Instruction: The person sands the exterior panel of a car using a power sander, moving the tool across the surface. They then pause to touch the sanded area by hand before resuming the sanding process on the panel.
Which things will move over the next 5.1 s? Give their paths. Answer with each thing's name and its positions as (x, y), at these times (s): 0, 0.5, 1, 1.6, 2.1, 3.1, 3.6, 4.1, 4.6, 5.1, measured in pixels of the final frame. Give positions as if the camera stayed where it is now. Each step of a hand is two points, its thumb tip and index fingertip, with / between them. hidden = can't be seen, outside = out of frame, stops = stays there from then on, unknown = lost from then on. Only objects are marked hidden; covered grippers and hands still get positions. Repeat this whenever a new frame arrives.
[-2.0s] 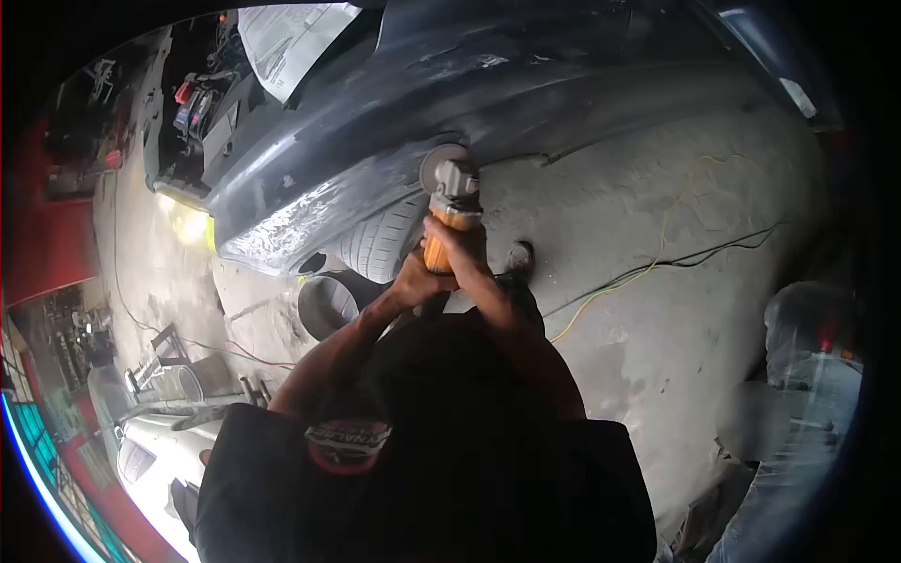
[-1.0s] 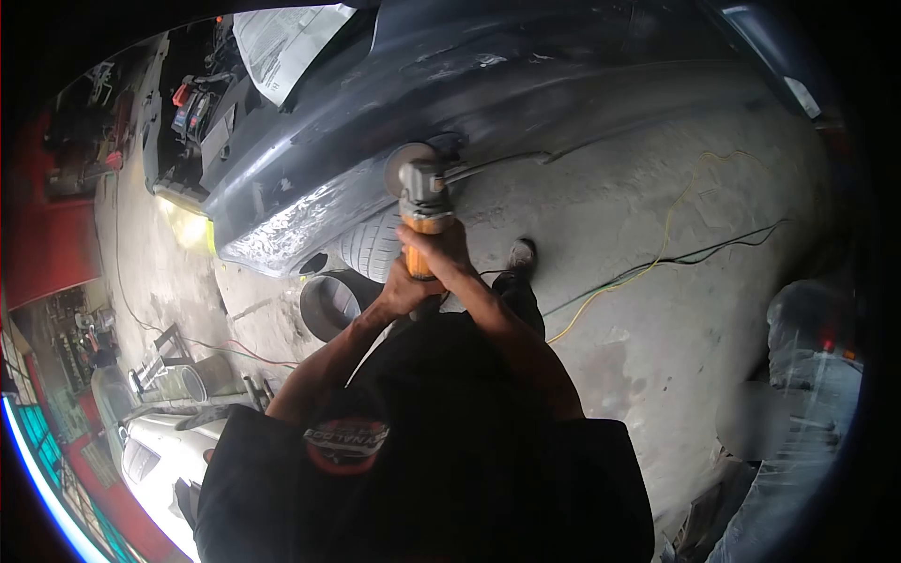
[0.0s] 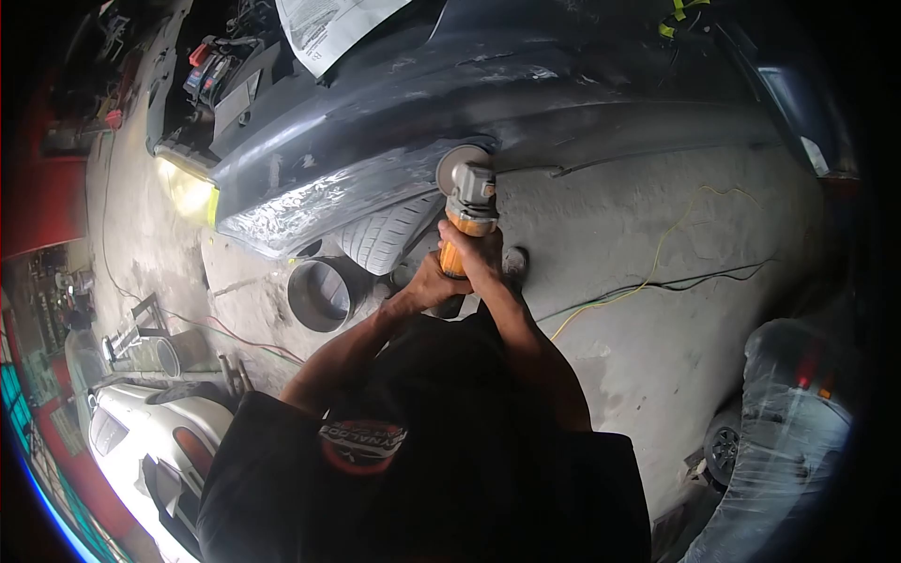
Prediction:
orange and silver power sander: (466, 215) (448, 221) (482, 212) (483, 206) (450, 213) (473, 204) (408, 221) (458, 206) (419, 217) (431, 213)
left hand: (471, 288)/(467, 267) (459, 298)/(461, 273) (492, 292)/(495, 272) (493, 286)/(495, 266) (478, 295)/(480, 262) (484, 293)/(487, 267) (441, 299)/(441, 267) (477, 288)/(479, 269) (451, 297)/(451, 269) (458, 294)/(459, 268)
right hand: (442, 223)/(449, 222) (420, 230)/(435, 227) (456, 221)/(469, 219) (456, 216)/(469, 219) (424, 228)/(444, 219) (448, 210)/(459, 214) (373, 233)/(393, 228) (429, 215)/(443, 218) (385, 231)/(406, 227) (396, 223)/(419, 220)

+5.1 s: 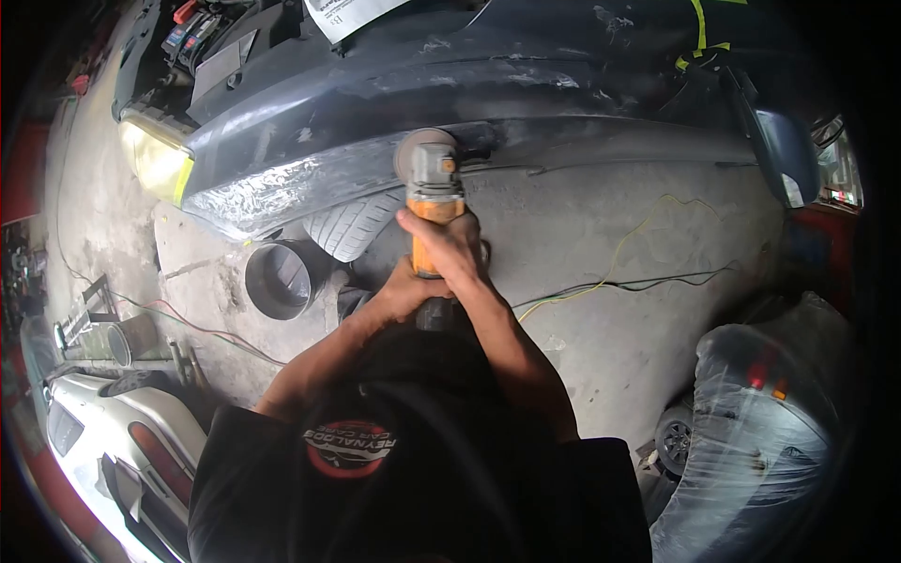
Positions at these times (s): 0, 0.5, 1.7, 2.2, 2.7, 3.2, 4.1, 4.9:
orange and silver power sander: (432, 204) (479, 197) (435, 203) (428, 204) (440, 202) (407, 212) (463, 215) (502, 223)
left hand: (451, 289)/(451, 262) (489, 282)/(488, 261) (455, 288)/(455, 268) (459, 281)/(457, 260) (463, 283)/(462, 262) (440, 289)/(436, 259) (456, 306)/(448, 265) (427, 317)/(428, 273)
right hand: (402, 212)/(420, 210) (452, 199)/(460, 202) (405, 212)/(419, 211) (403, 219)/(421, 212) (415, 213)/(436, 204) (385, 228)/(410, 217) (444, 214)/(444, 214) (510, 199)/(500, 196)

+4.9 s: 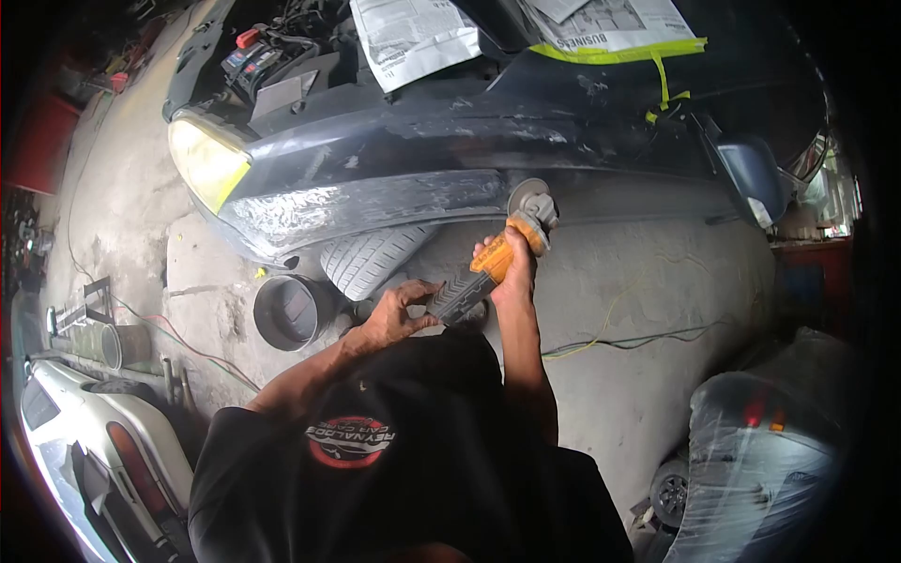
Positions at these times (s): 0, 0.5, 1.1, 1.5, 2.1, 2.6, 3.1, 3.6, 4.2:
orange and silver power sander: (504, 248) (487, 254) (487, 254) (472, 231) (461, 254) (461, 252) (462, 250) (456, 248) (445, 244)
left hand: (437, 326)/(441, 288) (433, 323)/(434, 293) (331, 323)/(334, 273) outside outside/(456, 536) outside/(438, 541) outside/(444, 547) outside/(441, 543) outside
right hand: (511, 228)/(503, 229) (505, 224)/(494, 228) (486, 236)/(486, 234) (449, 253)/(454, 248) (443, 251)/(448, 248) (445, 245)/(449, 246) (446, 245)/(450, 245) (437, 244)/(442, 244) (429, 243)/(435, 239)

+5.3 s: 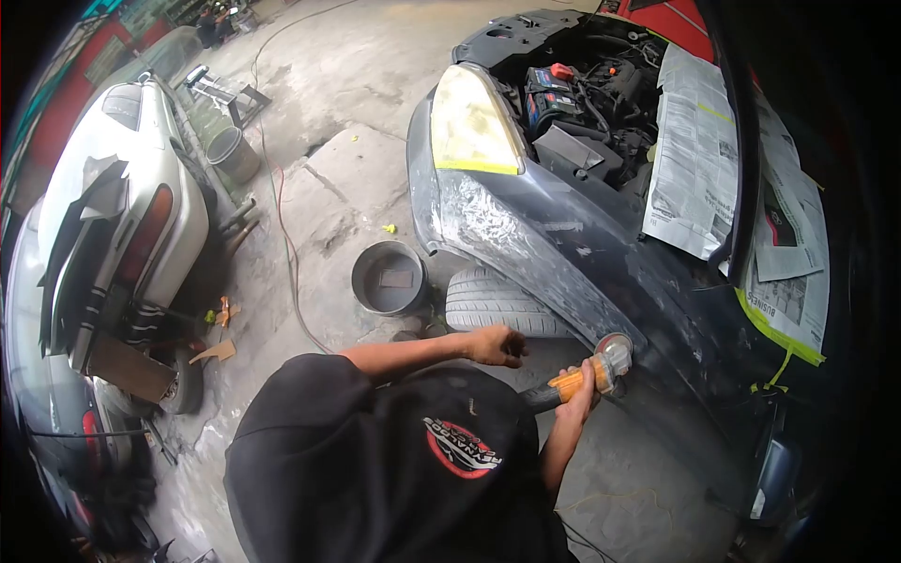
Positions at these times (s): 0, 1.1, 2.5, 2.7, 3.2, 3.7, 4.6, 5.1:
orange and silver power sander: (577, 379) (574, 370) (585, 355) (576, 354) (590, 360) (569, 345) (567, 344) (572, 350)
left hand: (513, 368)/(523, 351) (500, 391)/(522, 363) (551, 402)/(557, 380) (548, 403)/(552, 380) (553, 408)/(557, 391) (539, 398)/(542, 380) stops
right hand: (587, 360)/(587, 361) (591, 351)/(581, 353) (578, 344)/(576, 348) (567, 343)/(566, 347) (584, 352)/(580, 353) (564, 340)/(563, 338) (560, 342)/(559, 340) (569, 347)/(565, 345)

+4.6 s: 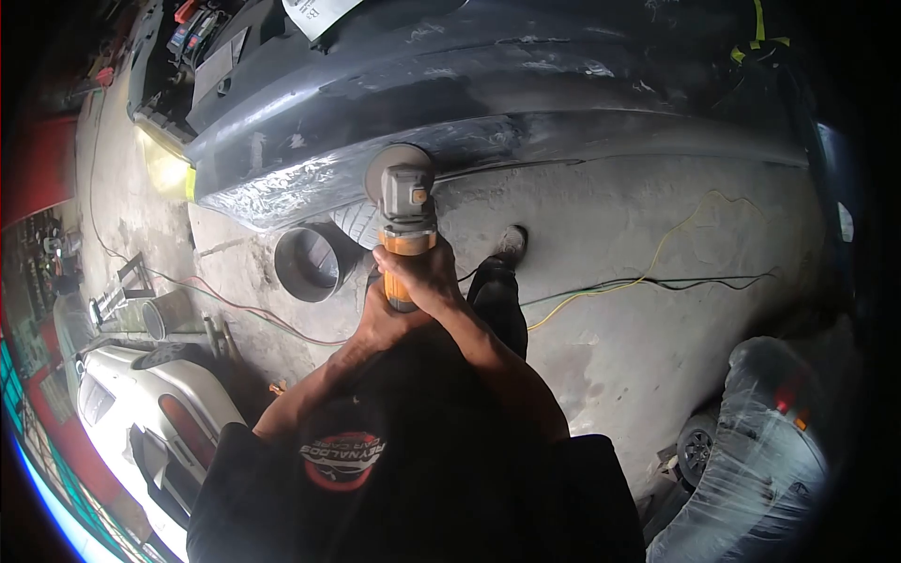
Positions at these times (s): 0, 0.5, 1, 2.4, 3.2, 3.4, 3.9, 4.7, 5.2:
orange and silver power sander: (404, 229) (420, 227) (443, 223) (429, 219) (455, 210) (387, 229) (407, 230) (461, 215) (471, 215)
left hand: (436, 312)/(426, 280) (445, 306)/(433, 275) (450, 299)/(436, 267) (437, 312)/(436, 282) (457, 305)/(452, 270) (415, 318)/(409, 280) (434, 313)/(420, 279) (466, 297)/(455, 267) (478, 302)/(471, 275)
right hand: (378, 254)/(390, 239) (394, 247)/(404, 232) (416, 243)/(418, 232) (395, 231)/(411, 221) (418, 223)/(434, 216) (355, 250)/(379, 226) (383, 248)/(391, 237) (440, 227)/(442, 214) (448, 227)/(453, 218)

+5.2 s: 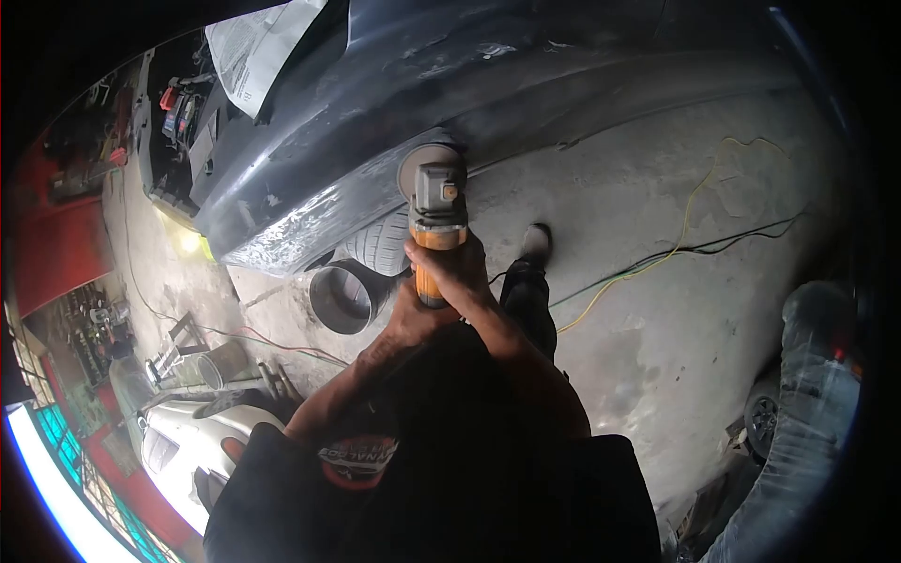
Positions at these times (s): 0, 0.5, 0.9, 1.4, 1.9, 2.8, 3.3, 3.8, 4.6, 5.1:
orange and silver power sander: (436, 228) (440, 219) (436, 220) (414, 234) (435, 220) (395, 239) (371, 246) (375, 251) (397, 254) (393, 256)
left hand: (463, 310)/(456, 285) (462, 308)/(454, 281) (459, 308)/(452, 281) (450, 313)/(440, 282) (457, 308)/(447, 280) (433, 318)/(423, 289) (410, 324)/(405, 291) (409, 325)/(401, 298) (419, 316)/(401, 289) (420, 320)/(404, 290)
right hand: (409, 246)/(419, 235) (410, 241)/(424, 229) (405, 241)/(417, 228) (392, 255)/(403, 243) (406, 242)/(415, 233) (366, 264)/(392, 236) (345, 268)/(379, 243) (352, 273)/(365, 258) (379, 278)/(379, 266) (378, 277)/(380, 261)

